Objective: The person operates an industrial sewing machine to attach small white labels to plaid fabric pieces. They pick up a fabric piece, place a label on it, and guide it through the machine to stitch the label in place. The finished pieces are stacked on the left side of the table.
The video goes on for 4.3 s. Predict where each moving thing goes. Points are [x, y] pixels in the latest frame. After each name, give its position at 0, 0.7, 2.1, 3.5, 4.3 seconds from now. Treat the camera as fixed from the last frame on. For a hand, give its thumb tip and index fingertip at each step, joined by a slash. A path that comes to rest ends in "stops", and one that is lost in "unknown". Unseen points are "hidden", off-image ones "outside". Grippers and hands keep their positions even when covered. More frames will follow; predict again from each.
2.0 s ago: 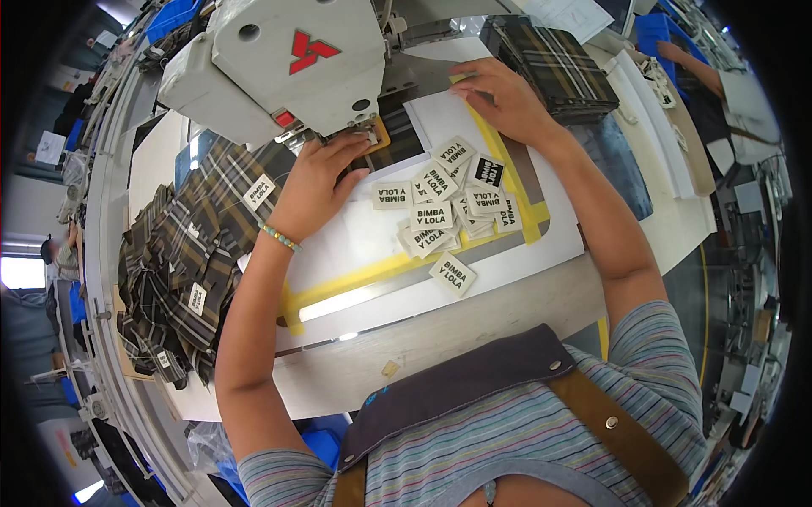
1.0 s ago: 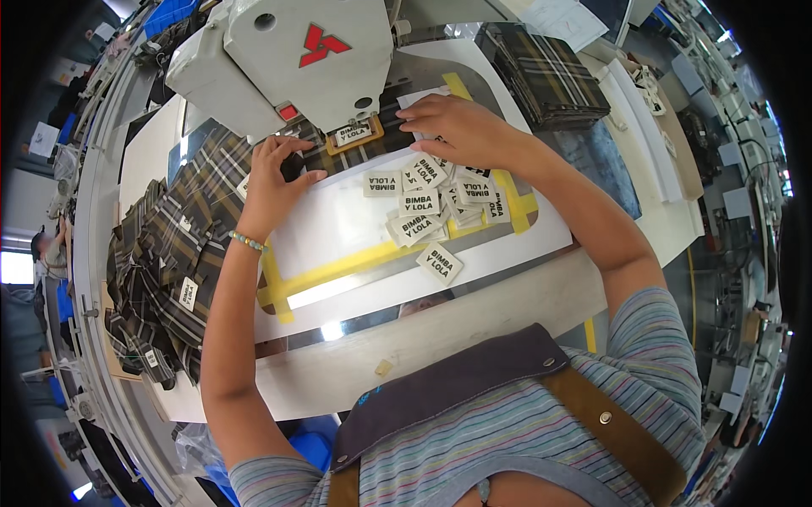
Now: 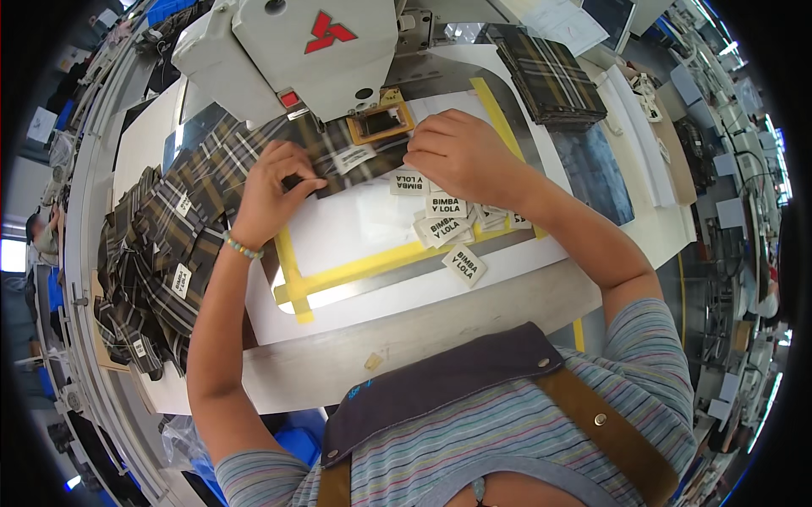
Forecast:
plaid fabric piece with label: [349, 158] [274, 168] [259, 180] stops
white BIMBA Y LOLA label: [409, 184] [404, 195] [391, 205] [412, 234] hidden
left hand: [313, 184]/[301, 180] [296, 186]/[286, 140] [388, 218]/[383, 190] [430, 256]/[429, 176] [451, 253]/[447, 164]
right hand: [421, 168]/[421, 164] [408, 199]/[400, 188] [431, 201]/[416, 196] [474, 297]/[453, 286] [493, 172]/[485, 166]

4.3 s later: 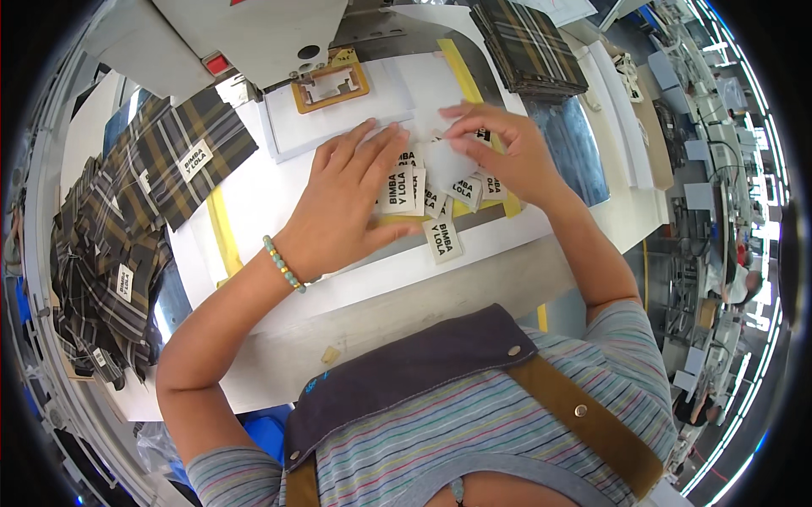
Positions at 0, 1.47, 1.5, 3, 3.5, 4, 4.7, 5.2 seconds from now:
white BIMBA Y LOLA label: [447, 162] [390, 170] stops
left hand: [410, 230]/[408, 132] [345, 173]/[347, 142] [346, 173]/[348, 143] [350, 175]/[343, 124] [357, 182]/[346, 128] [355, 183]/[345, 129] [349, 170]/[335, 114] [345, 169]/[331, 112]
right hand: [459, 142]/[450, 134] [393, 69]/[391, 65] [395, 70]/[393, 65] [372, 136]/[371, 94] [367, 141]/[360, 98] [375, 146]/[364, 99] [368, 152]/[355, 101] [358, 148]/[350, 101]

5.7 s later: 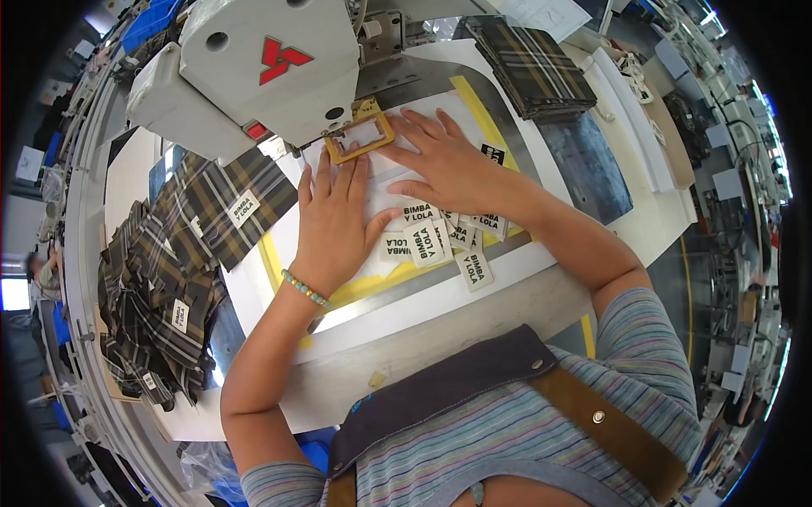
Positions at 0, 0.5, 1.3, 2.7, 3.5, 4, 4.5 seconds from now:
left hand: [393, 212]/[360, 155] [390, 214]/[366, 162] [393, 211]/[370, 165] [390, 187]/[381, 170] [390, 167]/[381, 144] [385, 167]/[390, 140] [389, 173]/[383, 145]
right hand: [394, 188]/[379, 144] [394, 185]/[386, 142] [388, 188]/[376, 149] [436, 152]/[417, 121] [408, 154]/[402, 109] [409, 140]/[409, 109] [410, 130]/[384, 113]

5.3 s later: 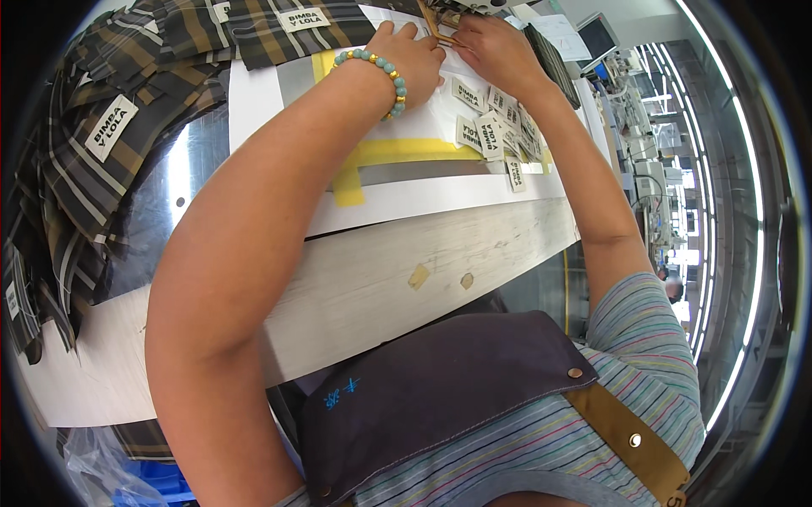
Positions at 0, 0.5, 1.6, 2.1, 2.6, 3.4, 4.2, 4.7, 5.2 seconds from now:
left hand: [434, 80]/[430, 56] [431, 80]/[428, 57] [431, 80]/[428, 56] [430, 80]/[426, 56] [428, 82]/[423, 58] [425, 91]/[427, 59] [434, 105]/[442, 73] [400, 89]/[420, 62] [409, 104]/[426, 67]
right hand: [459, 49]/[461, 40] [458, 48]/[455, 39] [466, 53]/[454, 38] [468, 74]/[457, 46] [472, 67]/[470, 46] [463, 86]/[461, 60] [448, 92]/[449, 60] [461, 93]/[446, 61] [446, 101]/[439, 65]

